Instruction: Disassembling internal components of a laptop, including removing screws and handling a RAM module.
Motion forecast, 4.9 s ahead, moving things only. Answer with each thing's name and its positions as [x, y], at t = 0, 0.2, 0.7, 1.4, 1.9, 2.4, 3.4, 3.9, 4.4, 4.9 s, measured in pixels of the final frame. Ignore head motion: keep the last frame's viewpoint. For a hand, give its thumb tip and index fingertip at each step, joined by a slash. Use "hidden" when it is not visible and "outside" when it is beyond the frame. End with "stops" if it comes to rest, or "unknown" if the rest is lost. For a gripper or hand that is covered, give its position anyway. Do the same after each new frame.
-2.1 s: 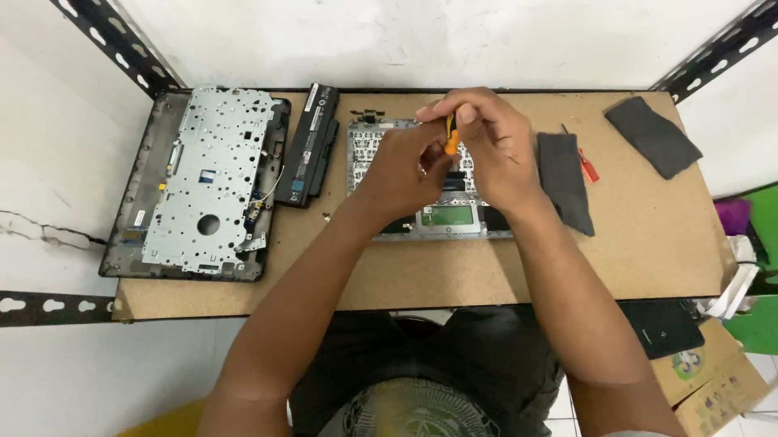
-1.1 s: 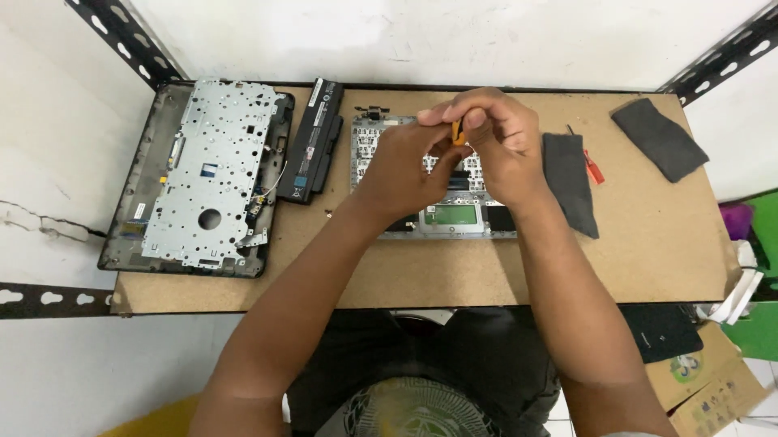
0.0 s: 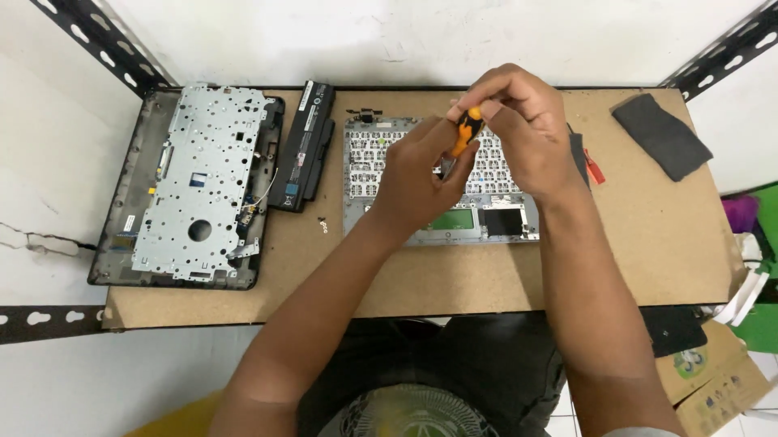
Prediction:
left hand: [471, 145]/[452, 160] [474, 146]/[472, 143] [465, 157]/[457, 148] [463, 158]/[459, 146] [465, 156]/[453, 146] [466, 161]/[458, 153] [462, 153]/[466, 149] [457, 147]/[470, 142] [471, 157]/[463, 148] [471, 158]/[456, 144]
right hand: [483, 102]/[465, 105] [461, 112]/[452, 122] [451, 134]/[469, 110] [457, 118]/[456, 92] [443, 131]/[441, 100] [457, 132]/[460, 103] [468, 115]/[450, 101] [468, 114]/[455, 96] [457, 116]/[456, 97] [448, 130]/[469, 86]

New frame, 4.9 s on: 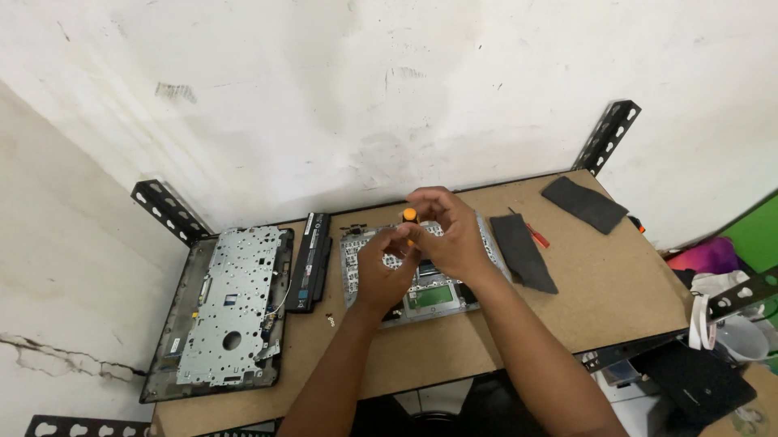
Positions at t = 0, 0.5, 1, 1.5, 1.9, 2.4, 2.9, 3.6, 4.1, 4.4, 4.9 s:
orange and black screwdriver: [411, 240] [420, 224] [432, 233] [444, 228] [479, 215] [541, 218] [544, 225] [539, 225] [535, 228] stops
left hand: [423, 243]/[411, 237] [423, 247]/[416, 240] [405, 278]/[415, 268] [413, 290]/[415, 282] [409, 275]/[410, 274] [355, 283]/[333, 310] [317, 322]/[318, 327] [319, 334]/[328, 323] [322, 332]/[328, 322] [327, 331]/[328, 318] [319, 335]/[327, 319]
right hand: [397, 227]/[407, 200] [404, 230]/[408, 201] [421, 220]/[425, 192] [444, 207]/[447, 185] [500, 190]/[507, 179] [569, 210]/[579, 209] [579, 220]/[589, 218] [574, 224]/[584, 222] stops

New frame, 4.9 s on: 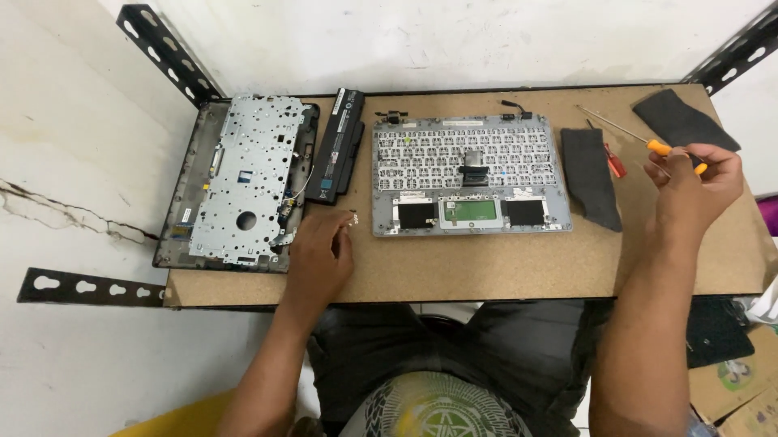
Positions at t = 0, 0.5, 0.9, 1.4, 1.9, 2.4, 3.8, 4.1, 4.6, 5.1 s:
orange and black screwdriver: [656, 147] [656, 148] [655, 153] [634, 162] [619, 152] [629, 157] stops
left hand: [343, 231]/[354, 215] [346, 237]/[359, 217] [347, 237]/[362, 220] [425, 209]/[432, 197] [477, 217]/[474, 207] [459, 193]/[458, 190] [431, 169]/[433, 151] [424, 174]/[434, 157] stops
right hand: [680, 152]/[694, 151] [681, 154]/[695, 153] [672, 158]/[683, 155] [633, 171]/[640, 161] [617, 157]/[630, 150] [623, 158]/[637, 141] [482, 228]/[479, 231] [488, 228]/[485, 231] [495, 214]/[494, 217] [492, 218]/[489, 220]

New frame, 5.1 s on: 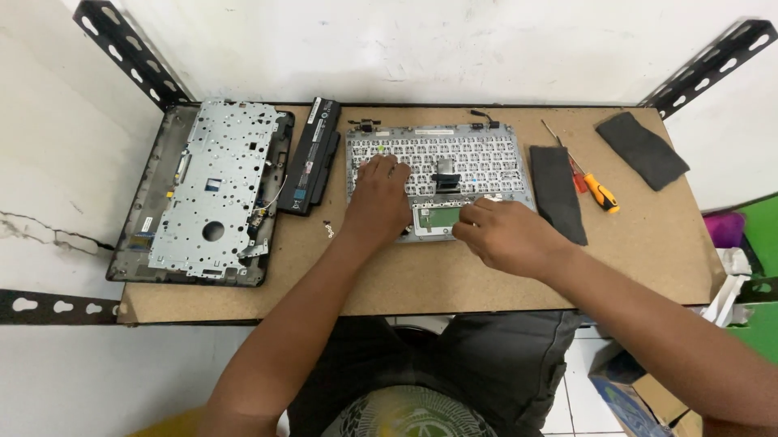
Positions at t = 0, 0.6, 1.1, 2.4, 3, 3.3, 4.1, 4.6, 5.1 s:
laptop touchpad module: [440, 218] [445, 212] [443, 194] [444, 174] [434, 166] [435, 166] [430, 164] [414, 156] [417, 158]
dark grey cloth: [557, 193] [557, 193] [557, 193] [557, 193] [557, 193] [554, 186] [567, 155] [506, 141] [508, 146]
left hand: [396, 187]/[407, 175] [398, 190]/[408, 175] [399, 191]/[407, 176] [422, 172]/[419, 171] [414, 177]/[419, 170] [413, 176]/[417, 169] [410, 171]/[415, 168] [399, 165]/[402, 159] [400, 165]/[402, 160]
right hand: [465, 232]/[462, 234] [463, 232]/[470, 232] [476, 189]/[464, 185] [465, 157]/[470, 143] [551, 173]/[560, 159] [552, 201]/[573, 190] [565, 155]/[559, 148] [519, 120]/[502, 100] [517, 147]/[505, 118]

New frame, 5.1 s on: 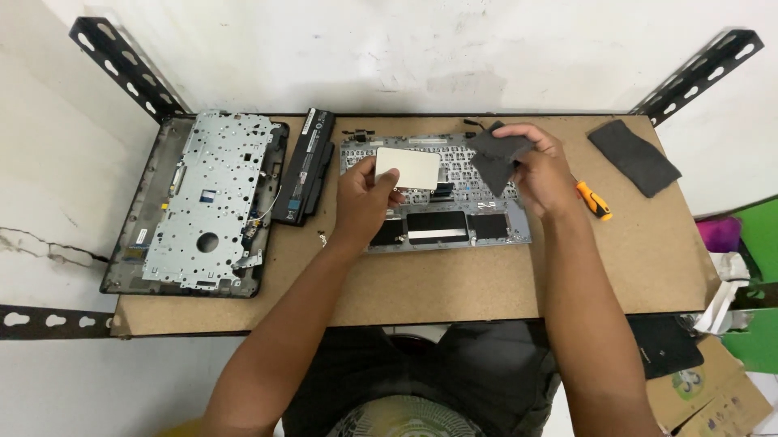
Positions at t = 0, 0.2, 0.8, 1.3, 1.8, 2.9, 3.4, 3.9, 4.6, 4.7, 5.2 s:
laptop touchpad module: [407, 169] [408, 169] [409, 170] [409, 171] [409, 171] [411, 172] [418, 174] stops
dark grey cloth: [497, 157] [496, 156] [499, 157] [497, 159] [490, 162] [490, 154] [489, 160] [505, 162] [512, 148] [515, 147] [512, 157]
right hand: [510, 156]/[497, 127] [507, 161]/[501, 130] [508, 159]/[506, 135] [510, 151]/[503, 133] [505, 158]/[493, 140] [489, 162]/[509, 115] [487, 161]/[516, 156] [507, 167]/[497, 142] [497, 153]/[516, 122] [503, 154]/[522, 126] [514, 139]/[522, 132]

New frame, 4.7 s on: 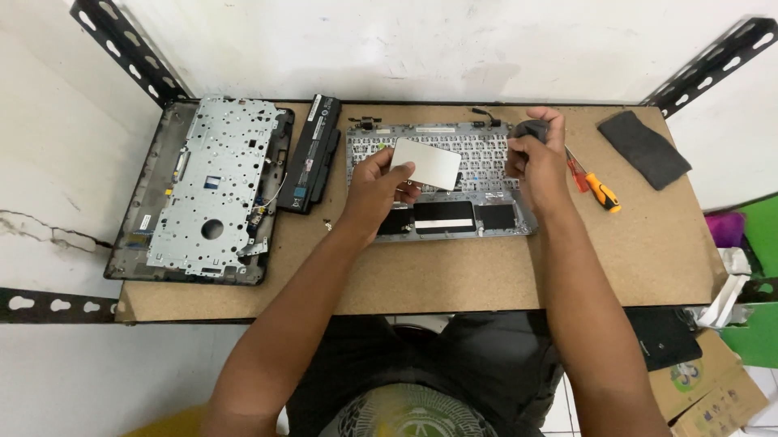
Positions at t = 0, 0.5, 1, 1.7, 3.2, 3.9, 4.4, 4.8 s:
laptop touchpad module: [427, 164] [430, 164] [414, 171] [419, 169] [418, 204] [419, 191] [416, 194] [416, 180]
dark grey cloth: [530, 132] [523, 143] [511, 143] [456, 164] [444, 173] [476, 147] [441, 168] [429, 184]
left hand: [412, 165]/[416, 161] [416, 168]/[418, 157] [416, 161]/[415, 149] [421, 182]/[425, 155] [427, 173]/[426, 187] [425, 180]/[432, 175] [411, 165]/[423, 159] [410, 156]/[425, 159]
right hand: [512, 142]/[532, 113] [524, 127]/[532, 119] [530, 118]/[511, 120] [454, 164]/[457, 140] [445, 163]/[435, 160] [484, 133]/[485, 127] [430, 162]/[432, 154] [414, 182]/[414, 175]

